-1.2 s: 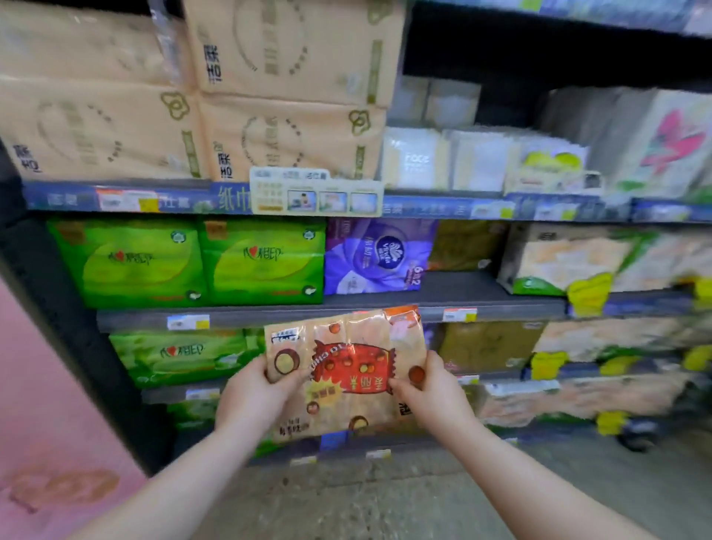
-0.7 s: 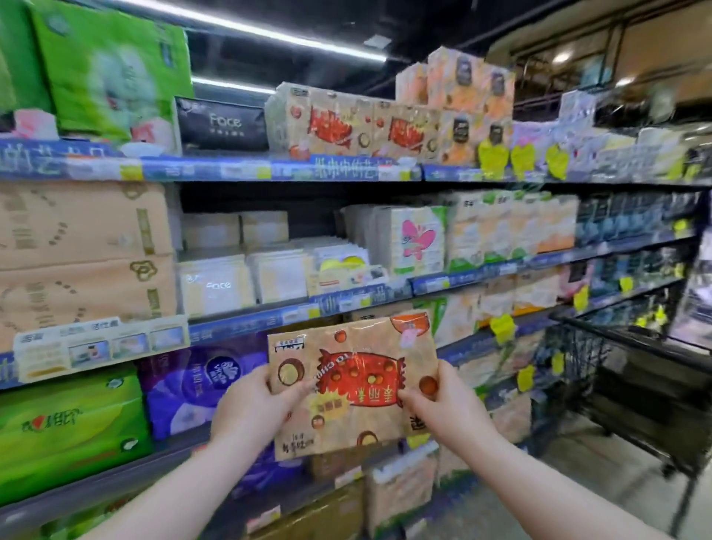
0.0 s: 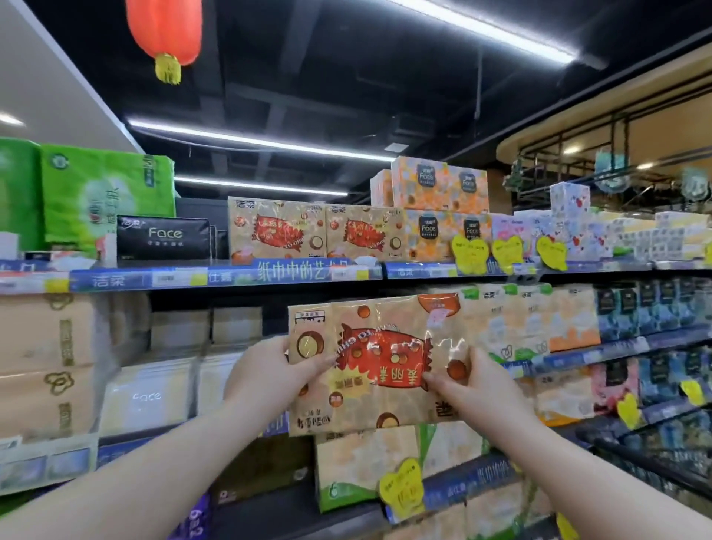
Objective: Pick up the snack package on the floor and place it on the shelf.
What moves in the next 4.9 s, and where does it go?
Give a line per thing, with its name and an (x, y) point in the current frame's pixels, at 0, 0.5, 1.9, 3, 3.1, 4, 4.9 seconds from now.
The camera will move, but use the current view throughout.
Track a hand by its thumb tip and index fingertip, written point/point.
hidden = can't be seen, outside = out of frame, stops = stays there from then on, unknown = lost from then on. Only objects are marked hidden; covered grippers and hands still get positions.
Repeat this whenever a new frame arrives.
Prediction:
tan tissue pack with red candy graphic: (378, 364) (350, 234) (305, 171) (294, 147) (290, 149) (294, 160) (313, 174)
left hand: (335, 351)/(317, 356) (321, 223)/(302, 225) (289, 161)/(274, 163) (292, 146)/(273, 130) (285, 148)/(267, 139) (281, 153)/(258, 129) (299, 181)/(289, 176)
right hand: (421, 371)/(444, 365) (381, 240)/(400, 241) (326, 185)/(338, 179) (317, 138)/(336, 105) (309, 132)/(337, 98) (300, 147)/(298, 131) (337, 186)/(339, 187)

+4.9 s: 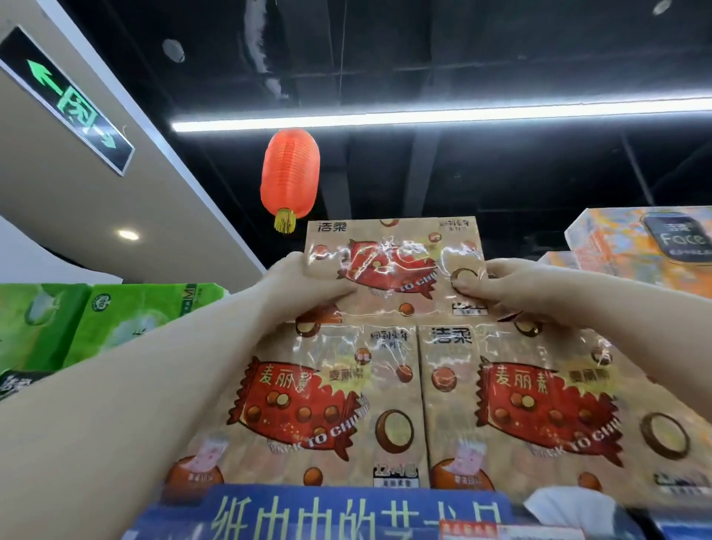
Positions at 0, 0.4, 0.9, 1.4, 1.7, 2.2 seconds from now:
left hand: (362, 285)/(342, 279) (348, 316)/(338, 263) (352, 322)/(338, 257) (354, 318)/(342, 260) (345, 315)/(319, 300) (320, 340)/(274, 316)
right hand: (447, 287)/(455, 291) (467, 323)/(459, 284) (472, 323)/(463, 284) (469, 324)/(470, 304) (468, 316)/(492, 308) (467, 336)/(510, 292)

